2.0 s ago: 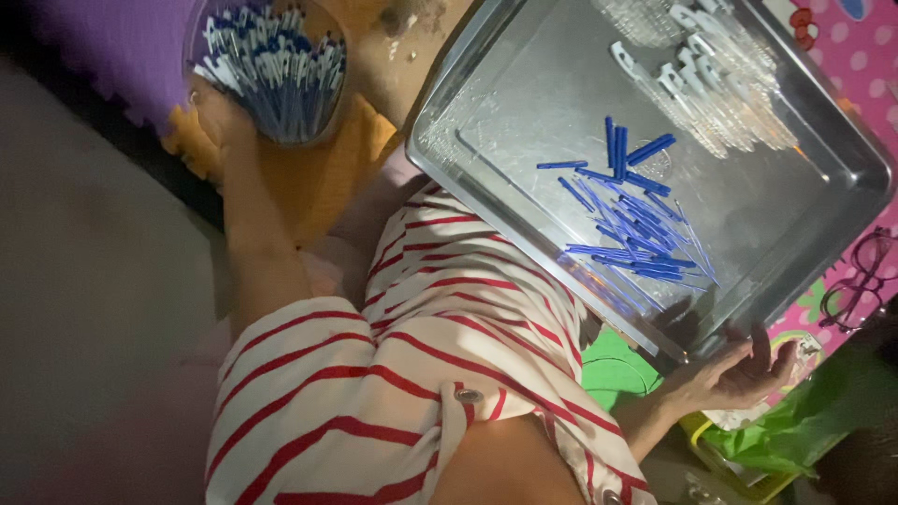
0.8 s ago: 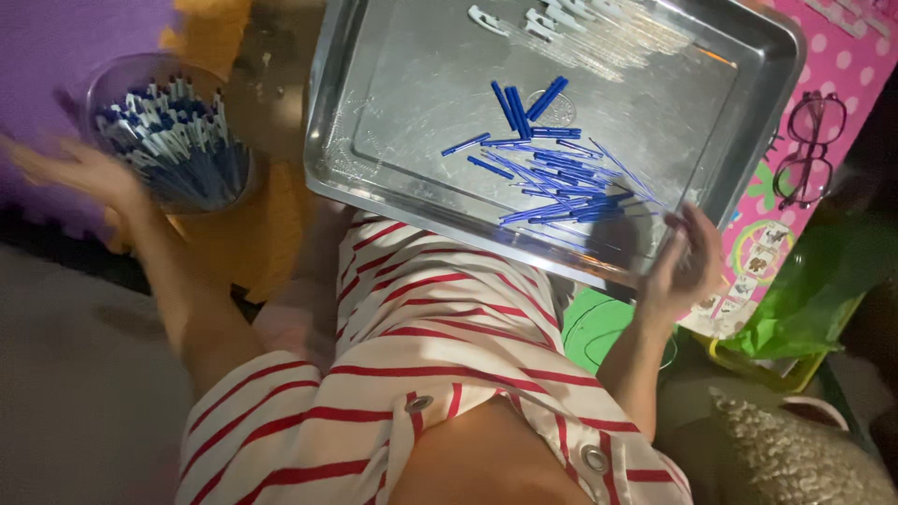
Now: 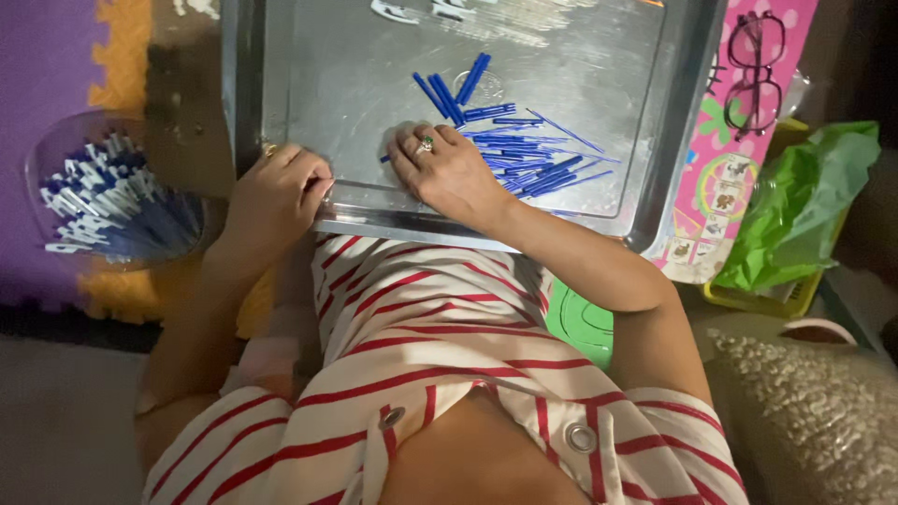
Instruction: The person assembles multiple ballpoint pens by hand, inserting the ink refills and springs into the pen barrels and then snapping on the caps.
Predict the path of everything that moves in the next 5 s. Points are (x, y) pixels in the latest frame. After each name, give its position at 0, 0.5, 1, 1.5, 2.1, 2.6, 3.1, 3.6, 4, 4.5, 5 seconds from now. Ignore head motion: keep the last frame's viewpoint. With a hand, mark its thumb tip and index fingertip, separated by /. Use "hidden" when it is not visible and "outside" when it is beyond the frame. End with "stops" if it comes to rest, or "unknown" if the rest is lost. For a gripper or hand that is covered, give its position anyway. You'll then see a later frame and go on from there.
thin blue ink refill: (565, 130) (547, 126) (503, 192) (485, 215) (505, 243) (503, 256) (524, 250) (530, 247) (528, 245) (539, 238) (557, 216)
clear pen barrel with white clip: (425, 21) (425, 21) (425, 21) (425, 21) (425, 21) (425, 21) (425, 21) (425, 21) (411, 24) (390, 138) (492, 211)
blue pen plunger: (389, 157) (389, 157) (389, 157) (389, 157) (389, 157) (389, 157) (402, 150) (371, 138) stops
small metal spring: hidden hidden hidden (437, 223) (453, 267) hidden hidden hidden hidden hidden hidden
left hand: (327, 189)/(322, 179) (334, 165)/(347, 146) (416, 204)/(412, 185) (431, 225)/(431, 215) (479, 275)/(474, 262) (480, 269)/(495, 243) (389, 161)/(380, 159) (360, 75)/(363, 53) (385, 33)/(373, 16) (421, 126)/(422, 116) (495, 224)/(518, 206)
right hand: (400, 157)/(393, 148) (571, 136)/(566, 133) (521, 192)/(517, 195) (510, 204)/(500, 216) (538, 225)/(527, 234) (530, 240)/(518, 239) (546, 234)/(532, 228) (549, 232)/(540, 227) (549, 230)/(541, 225) (562, 222)/(552, 218) (591, 210)/(571, 203)

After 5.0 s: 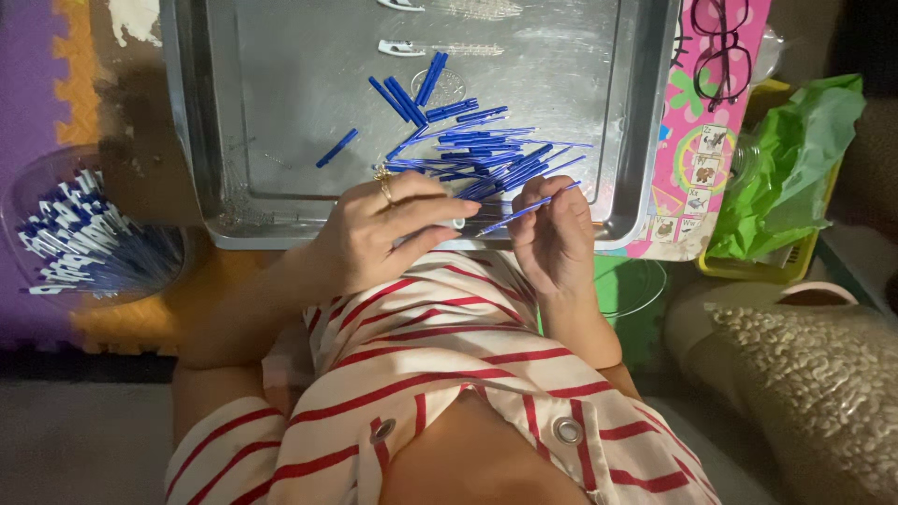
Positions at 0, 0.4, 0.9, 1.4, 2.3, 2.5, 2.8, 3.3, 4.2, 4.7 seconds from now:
clear pen barrel with white clip: (452, 213) (444, 212) (477, 225) (322, 264) (382, 200) (422, 208) (448, 245) (448, 237) (473, 218) (488, 227)
blue pen plunger: (337, 147) (337, 147) (337, 147) (333, 154) (476, 214) (521, 210) (550, 217) (547, 205) (558, 179) (558, 178)
left hand: (456, 226)/(476, 205) (447, 216)/(473, 207) (477, 243)/(492, 219) (319, 263)/(340, 273) (434, 207)/(433, 197) (419, 212)/(460, 180) (461, 256)/(461, 215) (476, 247)/(475, 216) (496, 255)/(499, 189) (487, 255)/(518, 267)
right hand: (564, 198)/(543, 192) (559, 202)/(545, 196) (508, 236)/(495, 205) (351, 152)/(332, 136) (486, 231)/(485, 218) (557, 214)/(550, 200) (596, 221)/(592, 202) (576, 205)/(582, 187) (539, 186)/(535, 170) (561, 188)/(559, 162)

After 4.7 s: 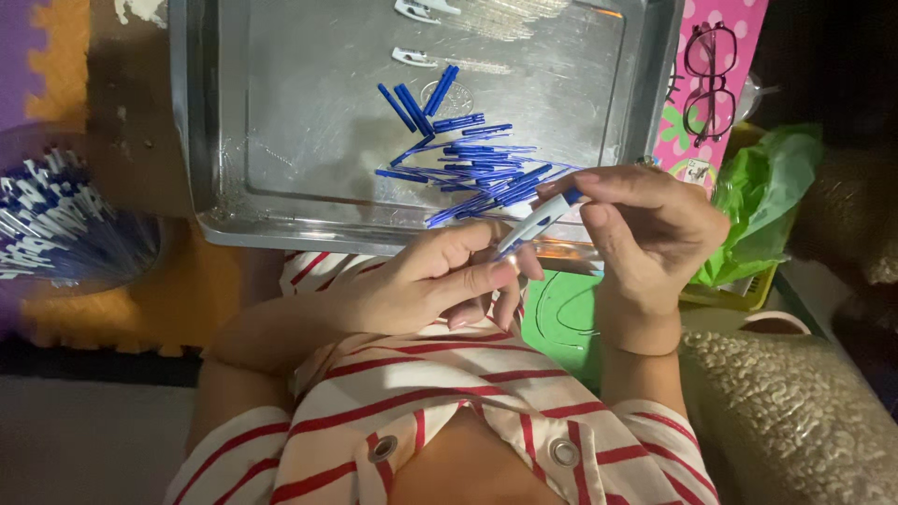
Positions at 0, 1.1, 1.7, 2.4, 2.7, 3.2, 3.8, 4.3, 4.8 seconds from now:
clear pen barrel with white clip: (516, 238) (501, 222) (493, 222) (491, 226) (487, 230) (489, 239) outside hidden hidden
blue pen plunger: (572, 195) (539, 190) (539, 193) (521, 203) (515, 207) (522, 213) hidden hidden hidden
left hand: (509, 266)/(535, 279) (488, 239)/(513, 213) (487, 235)/(502, 223) (483, 248)/(498, 234) (473, 259)/(491, 237) (477, 256)/(496, 243) outside (75, 228)/(64, 222) (78, 213)/(32, 208)
right hand: (587, 206)/(587, 180) (477, 238)/(521, 158) (592, 177)/(499, 185) (528, 189)/(465, 222) (454, 247)/(493, 167) (466, 263)/(521, 166) (625, 207)/(673, 186) (618, 204)/(667, 180) (617, 205)/(665, 180)

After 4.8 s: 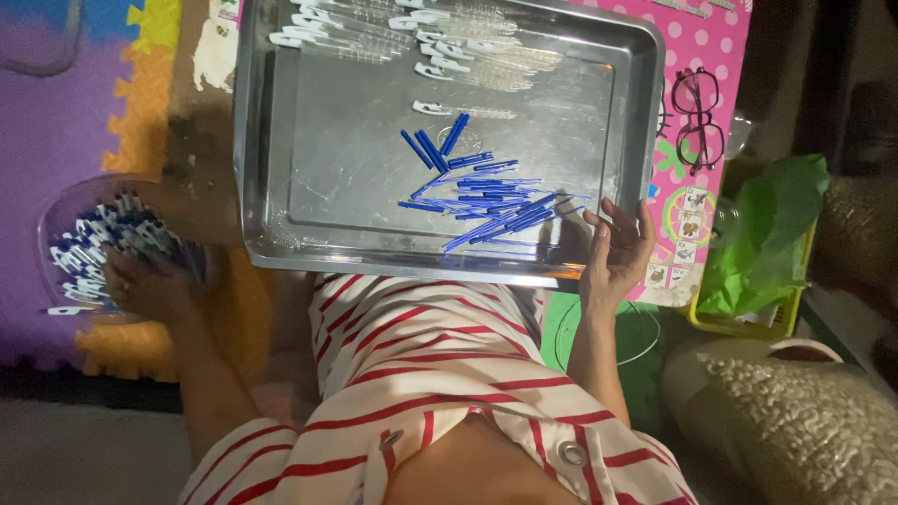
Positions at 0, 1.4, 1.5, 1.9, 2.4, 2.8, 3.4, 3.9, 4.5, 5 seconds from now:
thin blue ink refill: hidden hidden hidden (537, 204) (583, 208) (587, 212) (595, 211) (569, 227) (566, 211) (608, 226)
clear pen barrel with white clip: (462, 111) (462, 111) (462, 111) (462, 111) (462, 111) (442, 106) (439, 192) (462, 229) (385, 130) (352, 111)
right hand: (605, 228)/(645, 204) (468, 216)/(462, 207) (473, 216)/(463, 202) (499, 226)/(485, 208) (574, 217)/(581, 216) (574, 221)/(584, 219) (585, 215)/(591, 209) (553, 232)/(563, 220) (561, 213)/(553, 198) (595, 229)/(602, 230)

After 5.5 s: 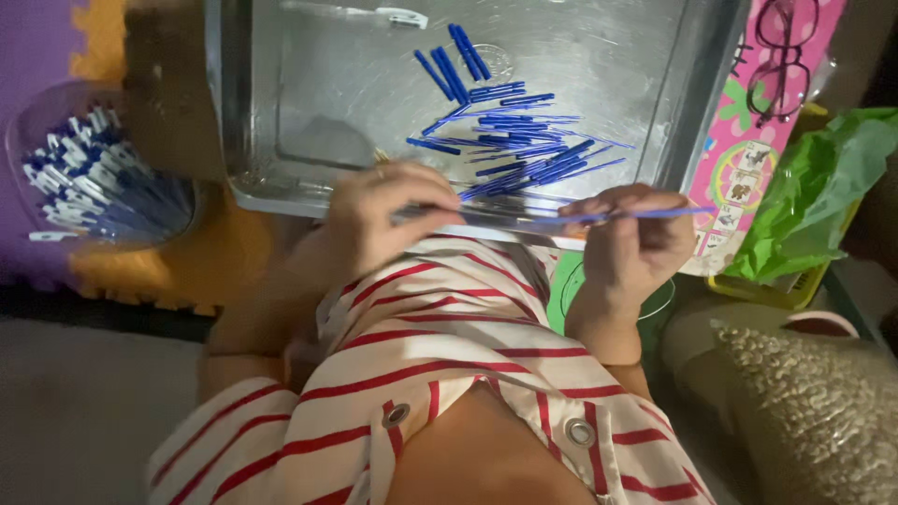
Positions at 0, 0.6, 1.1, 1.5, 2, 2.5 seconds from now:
thin blue ink refill: (624, 215) (602, 238) (565, 223) (545, 178) (522, 173) (506, 185)
small metal spring: hidden (501, 230) (519, 221) hidden hidden hidden
left hand: (464, 221)/(466, 205) (510, 233)/(509, 210) (515, 225)/(515, 217) (530, 182)/(529, 179) (518, 188)/(518, 181) (509, 194)/(514, 176)
right hand: (622, 207)/(619, 207) (600, 240)/(605, 233) (547, 228)/(550, 220) (564, 186)/(536, 182) (535, 168)/(519, 166) (516, 189)/(502, 185)

